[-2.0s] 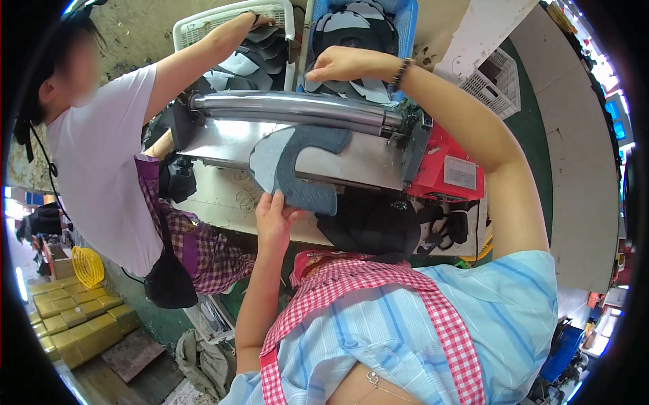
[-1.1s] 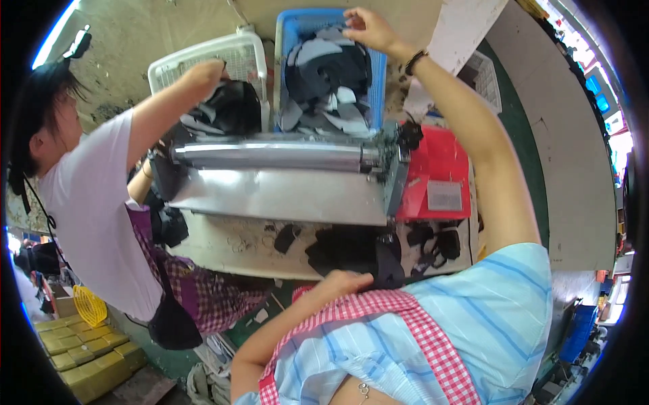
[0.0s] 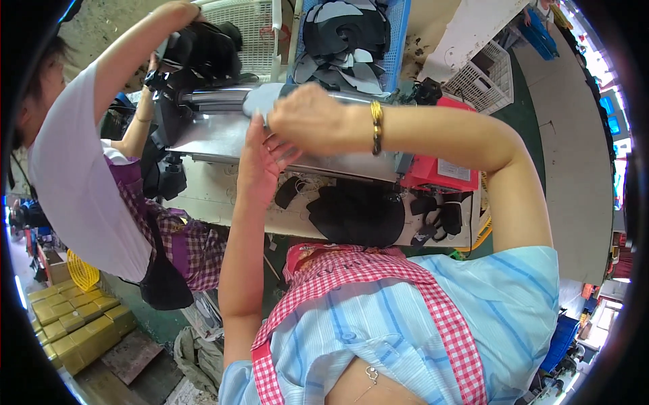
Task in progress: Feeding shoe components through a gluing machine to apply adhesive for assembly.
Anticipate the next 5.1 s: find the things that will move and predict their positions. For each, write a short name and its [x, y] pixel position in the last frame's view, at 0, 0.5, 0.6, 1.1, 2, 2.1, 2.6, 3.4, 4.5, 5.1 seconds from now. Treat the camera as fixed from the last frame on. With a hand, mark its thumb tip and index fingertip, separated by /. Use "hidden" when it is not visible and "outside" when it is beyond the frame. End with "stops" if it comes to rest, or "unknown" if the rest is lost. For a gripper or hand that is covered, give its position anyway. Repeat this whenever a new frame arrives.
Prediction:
grey-tipped U-shaped shoe upper: [270, 101] [290, 127] [309, 117] [351, 24] [351, 24] [351, 24] [351, 24] [351, 24] hidden hidden
grey-tipped U-shaped shoe upper: hidden hidden hidden hidden [319, 184] [316, 186] [292, 163] [290, 145] hidden [355, 29]
left hand: [259, 126]/[278, 127] [271, 143]/[279, 148] [308, 170]/[308, 178] [349, 223]/[332, 201] [309, 152]/[315, 130] [315, 140]/[322, 125] [286, 185]/[294, 182] [276, 151]/[283, 150] [380, 248]/[378, 254] [397, 288]/[396, 291]
right hand: [289, 128]/[296, 112] [280, 77]/[297, 77] [296, 72]/[305, 68] [352, 0]/outside [368, 197]/[349, 166] [359, 209]/[353, 180] [346, 175]/[354, 168] [303, 122]/[314, 101] [420, 210]/[421, 205] [398, 304]/[401, 297]

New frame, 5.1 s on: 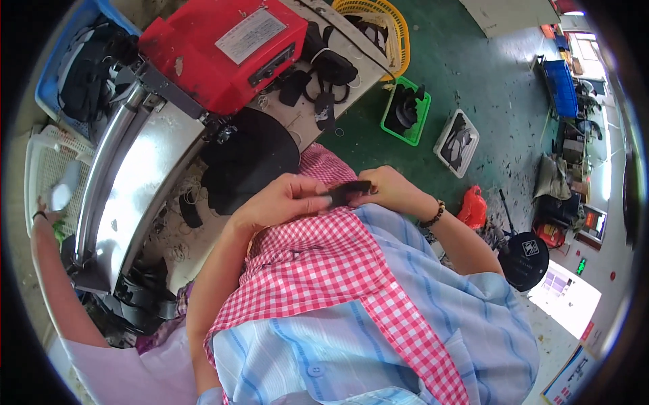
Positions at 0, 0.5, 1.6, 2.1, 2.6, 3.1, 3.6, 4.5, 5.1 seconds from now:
stack of black shoe uppers: [251, 160] [251, 160] [250, 157] [252, 163] [246, 230] [231, 191] [235, 187] [215, 194] [215, 194]
small grey shoe piece: hidden hidden hidden hidden [212, 183] hidden hidden [238, 183] [154, 221]
left hand: [327, 203]/[332, 204] [333, 183]/[334, 175] [267, 188]/[251, 177] [239, 186]/[215, 190] [248, 239]/[223, 208] [223, 207]/[191, 213] [220, 220]/[204, 211] [232, 203]/[233, 192] [157, 217]/[177, 210]
right hand: [358, 204]/[355, 193] [355, 198]/[353, 193] [282, 145]/[297, 139] [274, 154]/[268, 133] [271, 206]/[238, 203] [251, 171]/[230, 150] [270, 134]/[261, 127] [266, 151]/[253, 144] [216, 102]/[200, 103]

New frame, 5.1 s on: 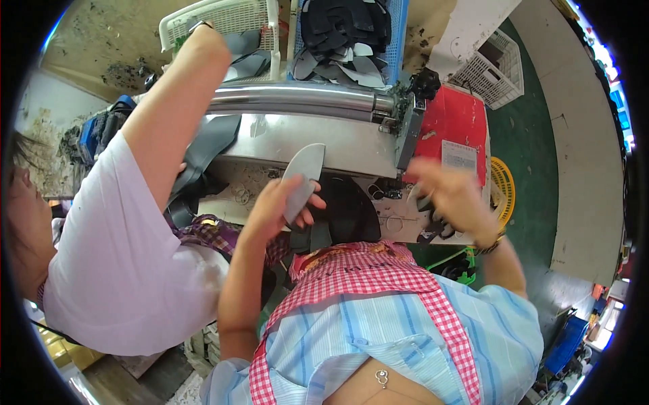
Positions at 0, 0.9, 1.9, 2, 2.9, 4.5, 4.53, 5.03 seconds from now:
small grey shoe piece: [303, 178] [319, 151] [316, 77] [312, 60] hidden hidden hidden hidden
grey-tipped U-shaped shoe upper: hidden hidden hidden hidden [301, 149] [330, 9] [337, 4] [317, 20]
left hand: [300, 176]/[314, 189] [309, 141]/[319, 157] [323, 205]/[301, 190] [323, 207]/[301, 192] [279, 158]/[285, 165] [324, 207]/[301, 193] [323, 206]/[302, 193] [305, 221]/[310, 210]
right hand: [425, 180]/[417, 168] [366, 49]/[365, 35] [322, 78]/[315, 75] [332, 61]/[327, 56] [387, 27]/[382, 17] outside outside [325, 59]/[316, 49]

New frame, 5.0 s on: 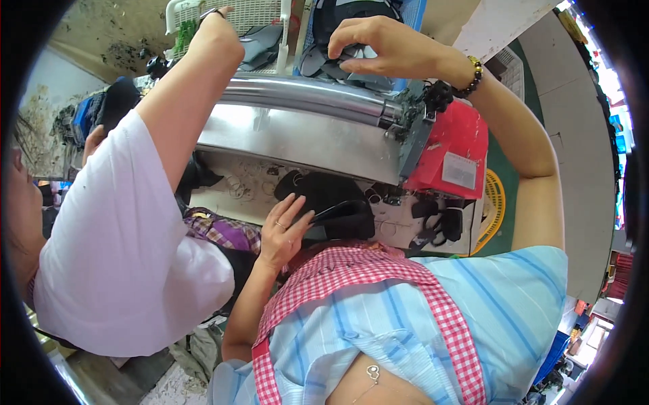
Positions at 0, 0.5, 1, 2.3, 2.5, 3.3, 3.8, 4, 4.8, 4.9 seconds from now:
grey-tipped U-shaped shoe upper: hidden hidden [304, 201] [286, 127] [296, 74] [308, 75] [361, 14] stops
grey-tipped U-shaped shoe upper: hidden hidden hidden hidden hidden hidden hidden hidden [274, 127] [292, 94]
left hand: [302, 222]/[309, 211] [300, 209]/[297, 205] [280, 206]/[284, 199] [269, 149]/[277, 151] [283, 126]/[298, 134] [305, 199]/[289, 196] [311, 216]/[293, 207] [308, 213]/[297, 210] [245, 130]/[248, 146] [259, 136]/[268, 151]
right hand: [346, 61]/[338, 50] [328, 144]/[319, 133] [324, 120]/[322, 112] [290, 71]/[300, 65] [307, 69]/[309, 60] [314, 65]/[324, 57] outside [357, 13]/[350, 4] [286, 73]/[304, 73] [304, 68]/[316, 61]

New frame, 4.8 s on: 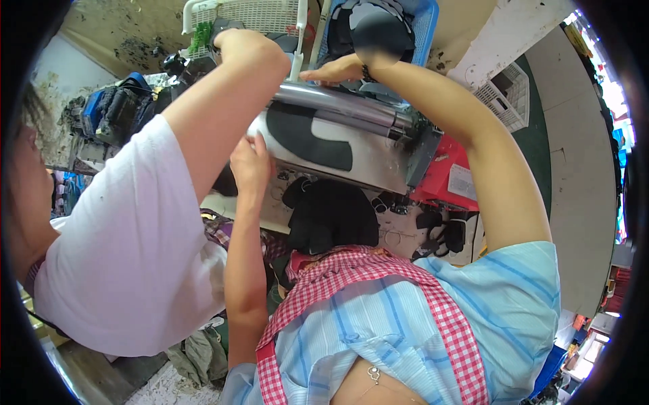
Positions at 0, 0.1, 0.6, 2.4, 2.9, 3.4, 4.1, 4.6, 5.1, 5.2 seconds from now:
grey-tipped U-shaped shoe upper: [292, 130] [309, 100] [311, 157] [377, 18] stops
grey-tipped U-shaped shoe upper: hidden hidden hidden hidden hidden hidden hidden hidden [305, 147] [305, 132]
left hand: [261, 132]/[263, 147] [276, 138]/[283, 153] [290, 162]/[294, 161] [243, 54]/[242, 55] [322, 209]/[302, 193] [306, 235]/[309, 229] [306, 222]/[307, 212] [279, 217]/[271, 214] [286, 176]/[302, 177] [292, 158]/[313, 159]
right hand: [304, 79]/[321, 81] [322, 75]/[333, 70] [322, 84]/[336, 80] unknown

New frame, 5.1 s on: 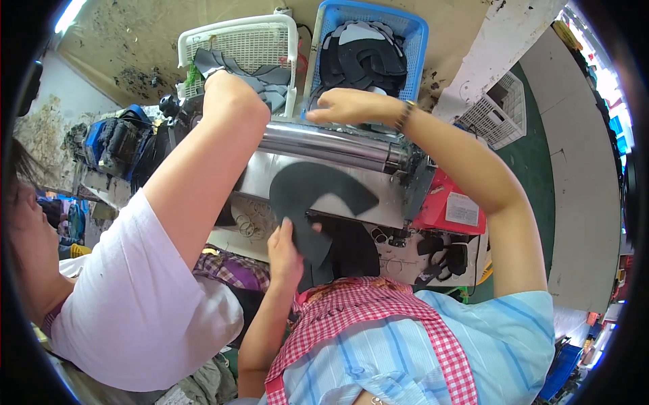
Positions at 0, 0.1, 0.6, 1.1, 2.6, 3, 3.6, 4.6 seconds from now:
grey-tipped U-shaped shoe upper: [302, 184] [301, 169] [306, 158] [310, 158] [377, 47] [377, 47] [377, 47] hidden
grey-tipped U-shaped shoe upper: hidden hidden hidden hidden [314, 115] [305, 195] [329, 98] [372, 68]
left hand: [285, 215]/[301, 214] [290, 197]/[310, 196] [290, 193]/[305, 188] [298, 222]/[296, 227] [291, 171]/[308, 183] [278, 212]/[282, 205] [329, 248]/[312, 238] [322, 256]/[313, 249]
right hand: [309, 123]/[322, 112] [299, 120]/[316, 118] [321, 186]/[327, 168] [325, 121]/[330, 119] [327, 111]/[335, 103] [326, 115]/[336, 91] [344, 81]/[343, 72] [357, 242]/[344, 226]

